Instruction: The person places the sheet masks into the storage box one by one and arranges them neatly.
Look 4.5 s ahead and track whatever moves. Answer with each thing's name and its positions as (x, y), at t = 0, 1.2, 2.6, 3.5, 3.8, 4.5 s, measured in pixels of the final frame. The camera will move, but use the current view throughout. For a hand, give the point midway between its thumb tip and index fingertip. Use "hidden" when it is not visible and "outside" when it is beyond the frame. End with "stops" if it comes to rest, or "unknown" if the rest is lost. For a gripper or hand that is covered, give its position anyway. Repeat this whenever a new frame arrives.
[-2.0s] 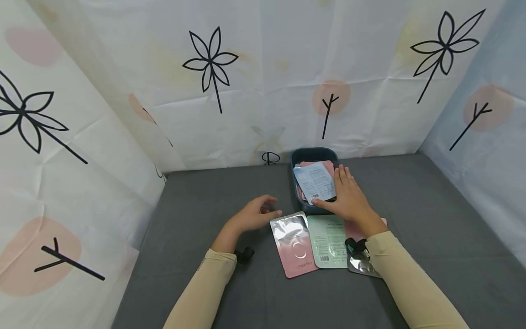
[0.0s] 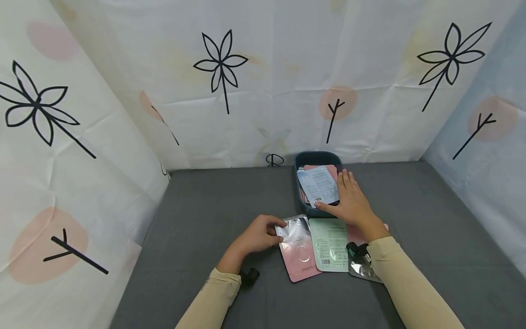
pink and silver sheet mask packet: (298, 248) (287, 230) (284, 189) (297, 184) (301, 183) (304, 182)
left hand: (285, 235) (272, 213) (274, 171) (285, 166) (288, 167) (291, 168)

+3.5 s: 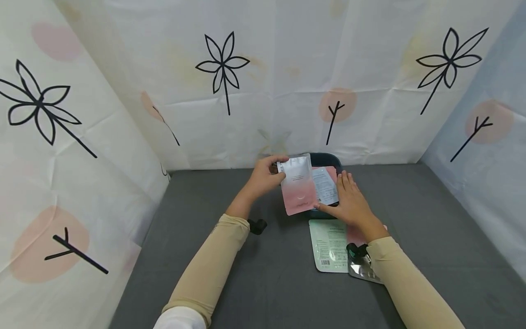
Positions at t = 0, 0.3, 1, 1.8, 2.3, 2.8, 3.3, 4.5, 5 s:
pink and silver sheet mask packet: (298, 185) (303, 184) (307, 182) (313, 180) (318, 181) (324, 181) stops
left hand: (285, 167) (289, 168) (291, 169) (291, 171) (299, 176) (303, 178) (301, 179) (317, 185) (317, 187)

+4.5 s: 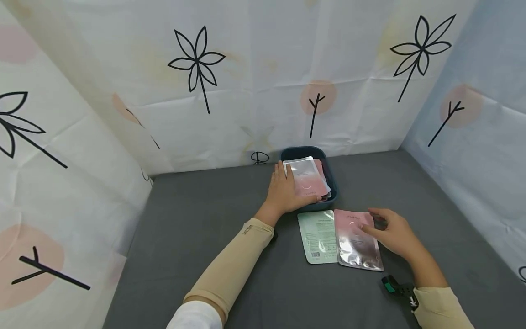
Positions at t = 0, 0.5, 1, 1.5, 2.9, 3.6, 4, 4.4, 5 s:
pink and silver sheet mask packet: (358, 239) (358, 239) (356, 239) (354, 241) (365, 182) (338, 178) (323, 180) (315, 178) (307, 181)
right hand: (363, 219) (366, 232) (363, 234) (363, 234) (380, 171) (354, 167) (340, 171) (339, 174) (331, 176)

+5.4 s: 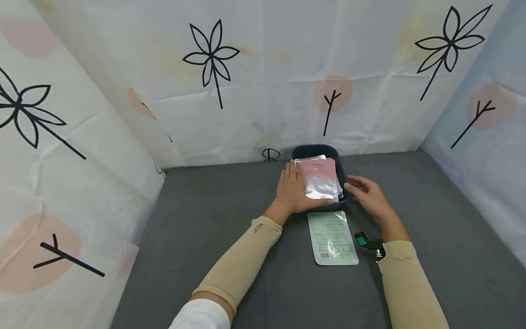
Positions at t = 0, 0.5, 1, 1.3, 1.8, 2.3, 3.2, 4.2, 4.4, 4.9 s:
light green sheet mask packet: (333, 238) (333, 238) (333, 238) (333, 238) (332, 238) (332, 238) (333, 239) (362, 234) (371, 229) (371, 203)
right hand: (346, 181) (351, 203) (343, 225) (341, 228) (339, 228) (338, 229) (341, 229) (372, 224) (379, 219) (385, 196)

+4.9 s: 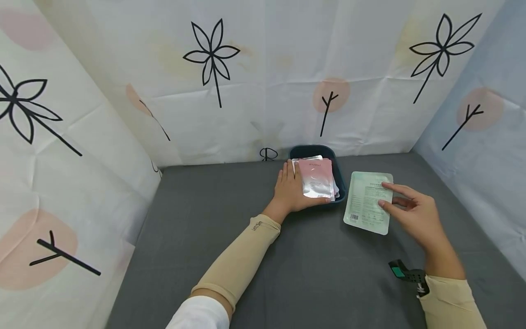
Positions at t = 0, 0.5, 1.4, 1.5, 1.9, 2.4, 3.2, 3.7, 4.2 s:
light green sheet mask packet: (368, 202) (366, 193) (354, 188) (356, 186) (351, 184) (338, 181) (331, 182) (327, 182) (320, 181)
right hand: (381, 194) (378, 185) (368, 180) (370, 179) (366, 176) (349, 173) (345, 172) (341, 175) (334, 175)

